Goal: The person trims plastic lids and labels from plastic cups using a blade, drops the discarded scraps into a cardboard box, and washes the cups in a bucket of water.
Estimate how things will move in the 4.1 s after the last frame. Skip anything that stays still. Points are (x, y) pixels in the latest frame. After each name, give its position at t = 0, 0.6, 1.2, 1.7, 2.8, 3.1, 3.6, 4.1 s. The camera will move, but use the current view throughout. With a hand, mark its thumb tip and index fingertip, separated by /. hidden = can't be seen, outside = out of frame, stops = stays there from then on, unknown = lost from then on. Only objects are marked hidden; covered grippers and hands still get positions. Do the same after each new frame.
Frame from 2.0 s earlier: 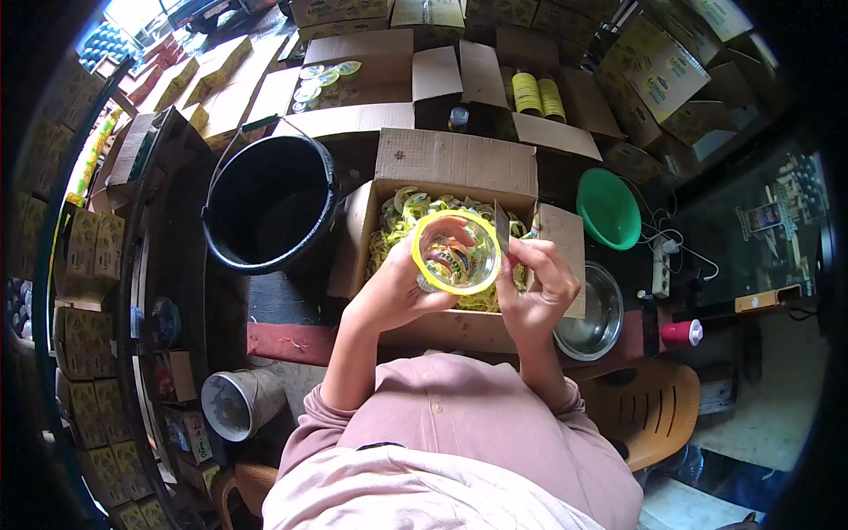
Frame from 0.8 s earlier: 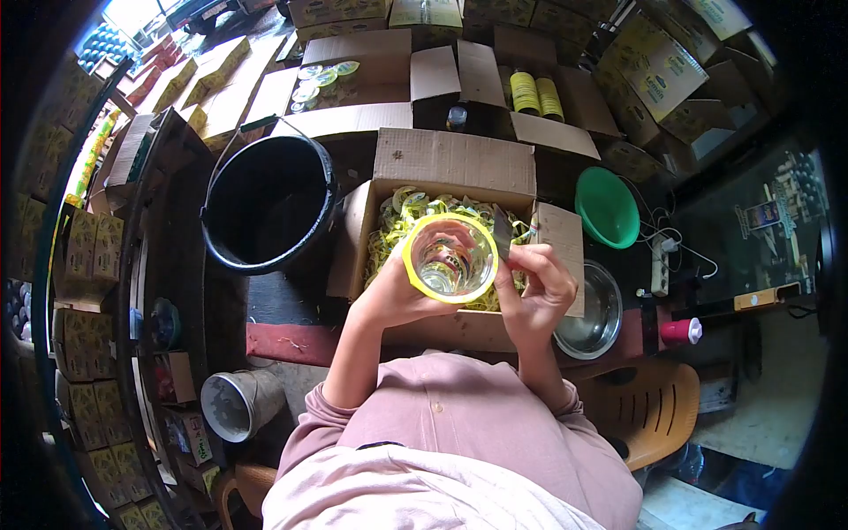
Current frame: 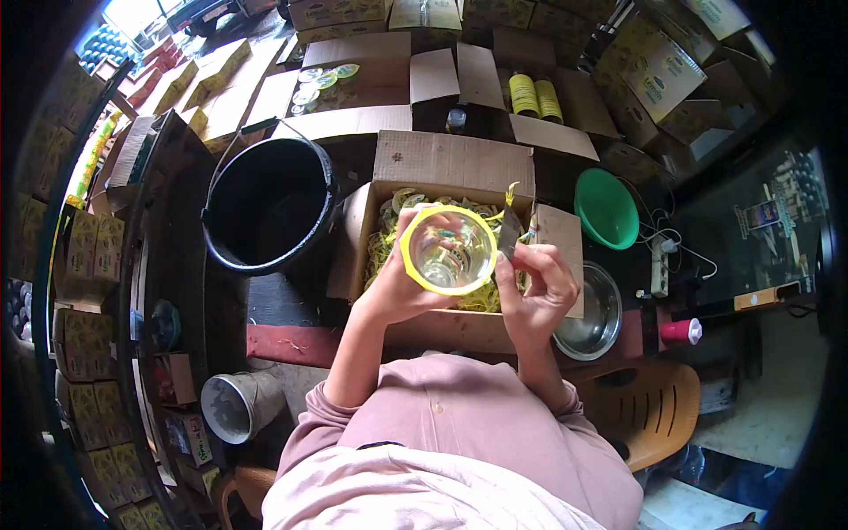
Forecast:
clear plastic cup with yellow rim: (448, 250) (446, 239) (446, 248) (454, 260) (461, 273) (454, 262) (459, 255) (462, 262)
left hand: (470, 293)/(451, 215) (473, 277)/(444, 204) (468, 289)/(448, 214) (467, 301)/(457, 228) (467, 318)/(475, 245) (478, 304)/(451, 215) (475, 291)/(459, 223) (477, 304)/(470, 237)

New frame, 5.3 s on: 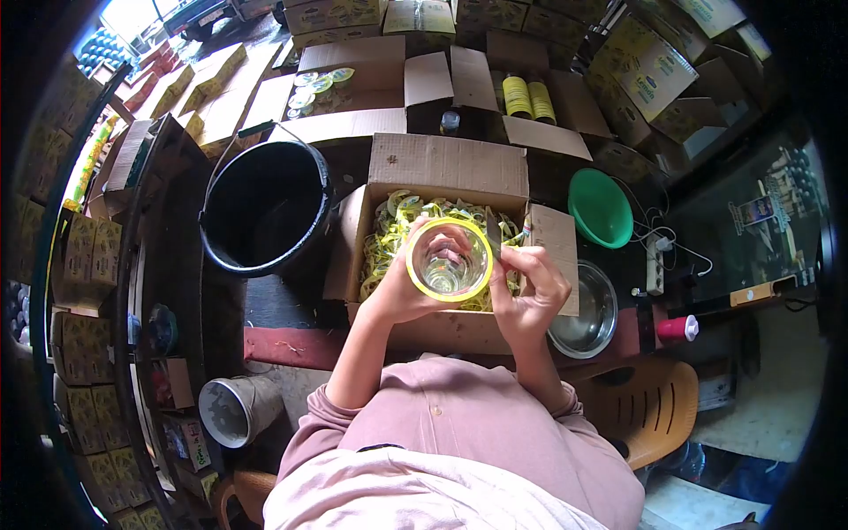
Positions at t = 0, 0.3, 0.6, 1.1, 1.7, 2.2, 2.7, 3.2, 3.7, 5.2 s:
clear plastic cup with yellow rim: (449, 261) (451, 263) (457, 271) (449, 244) (454, 248) (448, 245) (459, 262) (463, 269) (450, 243) (454, 250)
small metal blade: (493, 235) (496, 236) (496, 235) (494, 243) (497, 231) (497, 237) (497, 233) (495, 231) (498, 240) (511, 232)
left hand: (472, 299)/(459, 227) (473, 303)/(463, 232) (471, 315)/(467, 242) (469, 280)/(450, 215) (471, 283)/(457, 224) (468, 282)/(458, 218) (467, 302)/(471, 238) (468, 313)/(480, 247) (474, 279)/(456, 219) (468, 286)/(459, 219)

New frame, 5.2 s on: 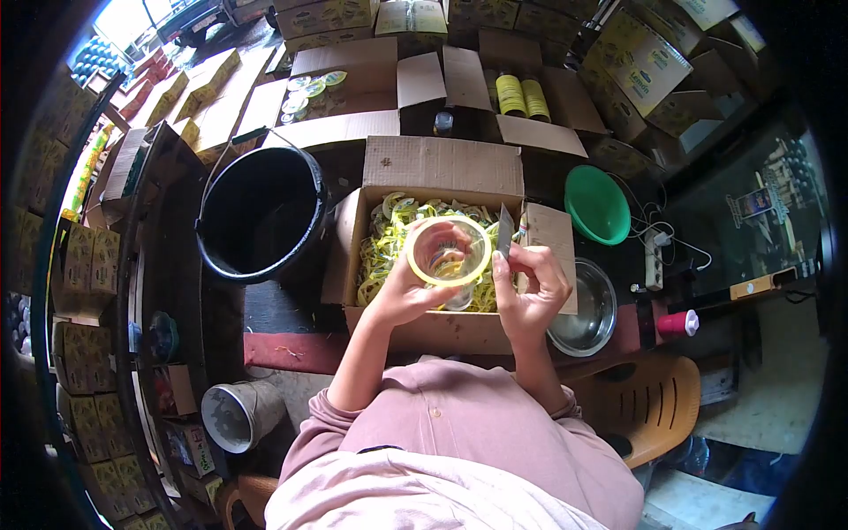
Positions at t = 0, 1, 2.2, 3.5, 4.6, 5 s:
clear plastic cup with yellow rim: (448, 253) (450, 253) (453, 264) (457, 273) (444, 260) (443, 258)
small metal blade: (505, 233) (496, 241) (500, 240) (496, 240) (488, 239) (487, 248)
left hand: (463, 288)/(452, 221) (466, 290)/(455, 224) (466, 301)/(462, 231) (463, 314)/(463, 237) (462, 292)/(443, 223) (464, 292)/(443, 223)
right hand: (499, 260)/(506, 251) (494, 265)/(499, 253) (497, 266)/(503, 256) (493, 268)/(498, 259) (483, 268)/(489, 256) (486, 276)/(492, 263)

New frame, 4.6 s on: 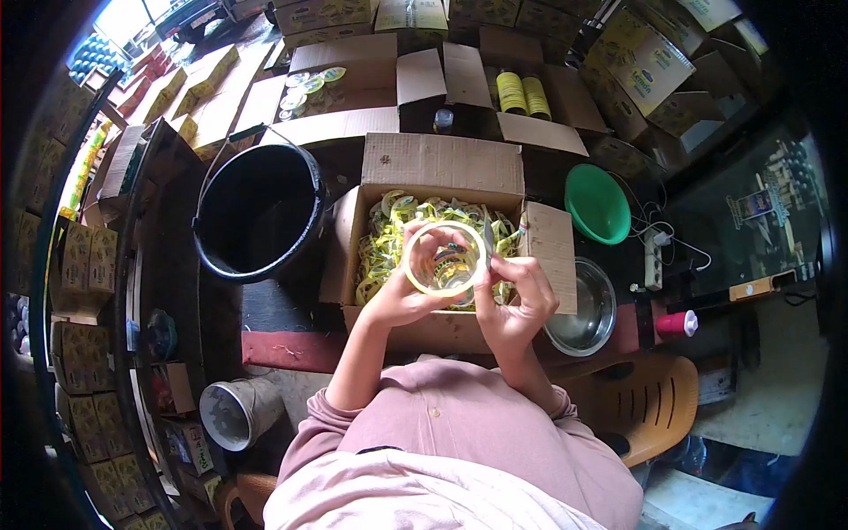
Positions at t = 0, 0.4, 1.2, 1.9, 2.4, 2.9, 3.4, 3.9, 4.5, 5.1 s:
clear plastic cup with yellow rim: (444, 261) (443, 259) (450, 253) (453, 263) (446, 261) (451, 277) (447, 274) (431, 270) (455, 265) (514, 288)
small metal blade: (489, 241) (488, 250) (505, 242) (496, 239) (499, 236) (489, 243) (491, 252) (515, 228) (528, 252) (560, 278)
left hand: (462, 294)/(444, 223) (464, 295)/(443, 224) (463, 294)/(455, 221) (457, 300)/(458, 234) (466, 300)/(460, 233) (463, 318)/(462, 244) (461, 315)/(452, 230) (431, 286)/(430, 223) (460, 288)/(454, 228) (539, 317)/(518, 254)
right hand: (484, 270)/(490, 258) (486, 279)/(493, 265) (500, 266)/(507, 258) (494, 268)/(500, 258) (496, 263)/(503, 255) (491, 274)/(496, 266) (492, 277)/(496, 267) (507, 254)/(522, 230) (527, 272)/(533, 259) (552, 294)/(560, 285)

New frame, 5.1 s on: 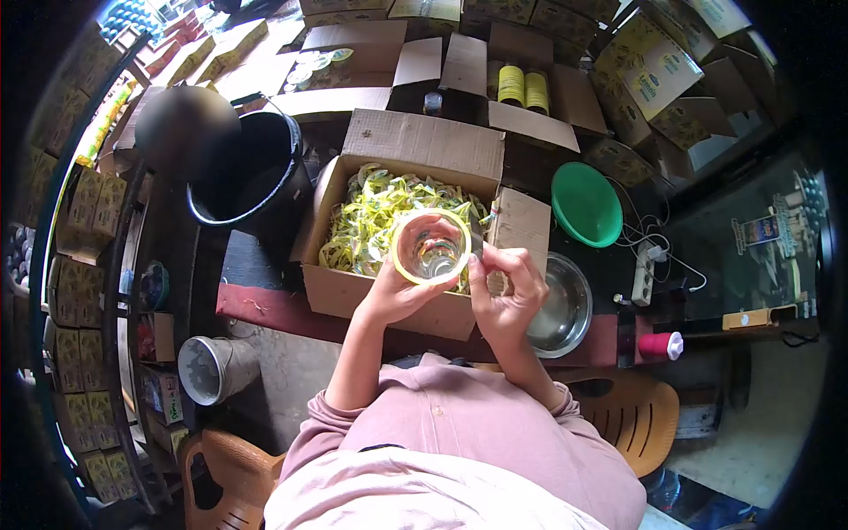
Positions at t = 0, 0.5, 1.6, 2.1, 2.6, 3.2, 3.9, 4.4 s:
clear plastic cup with yellow rim: (432, 248) (421, 247) (417, 244) (393, 234) (344, 195) (267, 169) (260, 165) (371, 91)
small metal blade: (477, 240) (471, 238) (478, 221) (493, 234) (481, 224) (446, 227) stops
left hand: (458, 283)/(441, 214) (440, 287)/(426, 215) (428, 274)/(418, 212) (390, 231)/(386, 198) (308, 189)/(330, 170) (224, 251)/(260, 226) (185, 183)/(184, 176) (206, 183)/(198, 177)
right hand: (476, 261)/(481, 250) (468, 262)/(475, 254) (475, 248)/(484, 231) (495, 249)/(506, 232) (470, 240)/(488, 218) (246, 177)/(252, 147) (231, 171)/(231, 141) (345, 76)/(365, 62)

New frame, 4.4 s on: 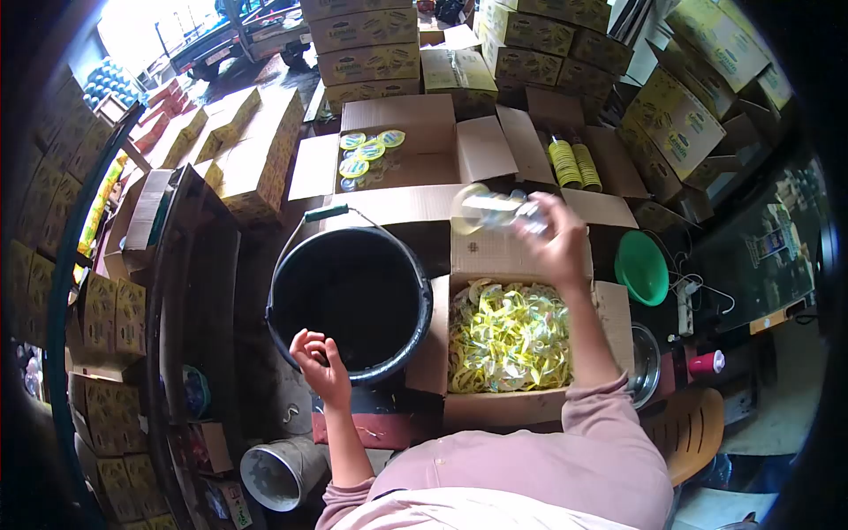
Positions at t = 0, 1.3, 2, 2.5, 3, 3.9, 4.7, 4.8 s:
clear plastic cup with yellow rim: (496, 212) (428, 171) stops
small metal blade: (602, 352) (602, 352) (602, 352) (602, 352) (602, 352) (602, 338) (566, 302) (509, 298)
plastic cup with yellow Lemon lid: (354, 168) (354, 168) (362, 173) (388, 145) (413, 337) (349, 327) stops
left hand: (327, 340)/(308, 331) (337, 337)/(314, 329) (335, 333)/(313, 334) (337, 335)/(312, 327) (428, 371)/(379, 324) (364, 326)/(345, 308) (370, 334)/(353, 313) (373, 336)/(353, 314)
right hand: (518, 221)/(531, 202) (396, 180)/(385, 166) (371, 178)/(348, 165) (383, 160)/(382, 123) (402, 371)/(403, 275) (613, 352)/(617, 350) (575, 319)/(578, 319) (528, 316)/(532, 299)

